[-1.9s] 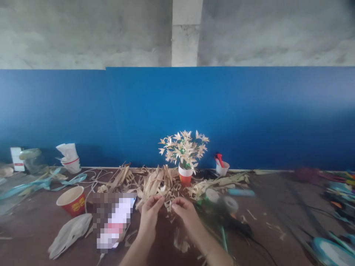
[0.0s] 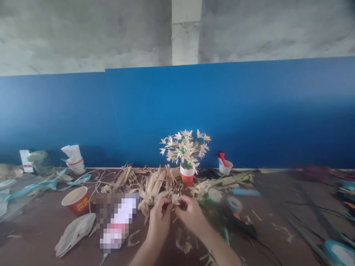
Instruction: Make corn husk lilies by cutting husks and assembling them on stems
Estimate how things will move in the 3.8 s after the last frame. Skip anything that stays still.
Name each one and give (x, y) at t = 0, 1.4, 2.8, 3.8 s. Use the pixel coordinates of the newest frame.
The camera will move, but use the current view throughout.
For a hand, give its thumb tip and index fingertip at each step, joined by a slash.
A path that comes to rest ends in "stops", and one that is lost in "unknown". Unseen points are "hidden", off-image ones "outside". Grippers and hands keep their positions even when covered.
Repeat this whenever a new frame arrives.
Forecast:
right hand: (176, 207)/(175, 210) (180, 201)/(178, 202) (182, 202)/(179, 203) (175, 204)/(175, 210)

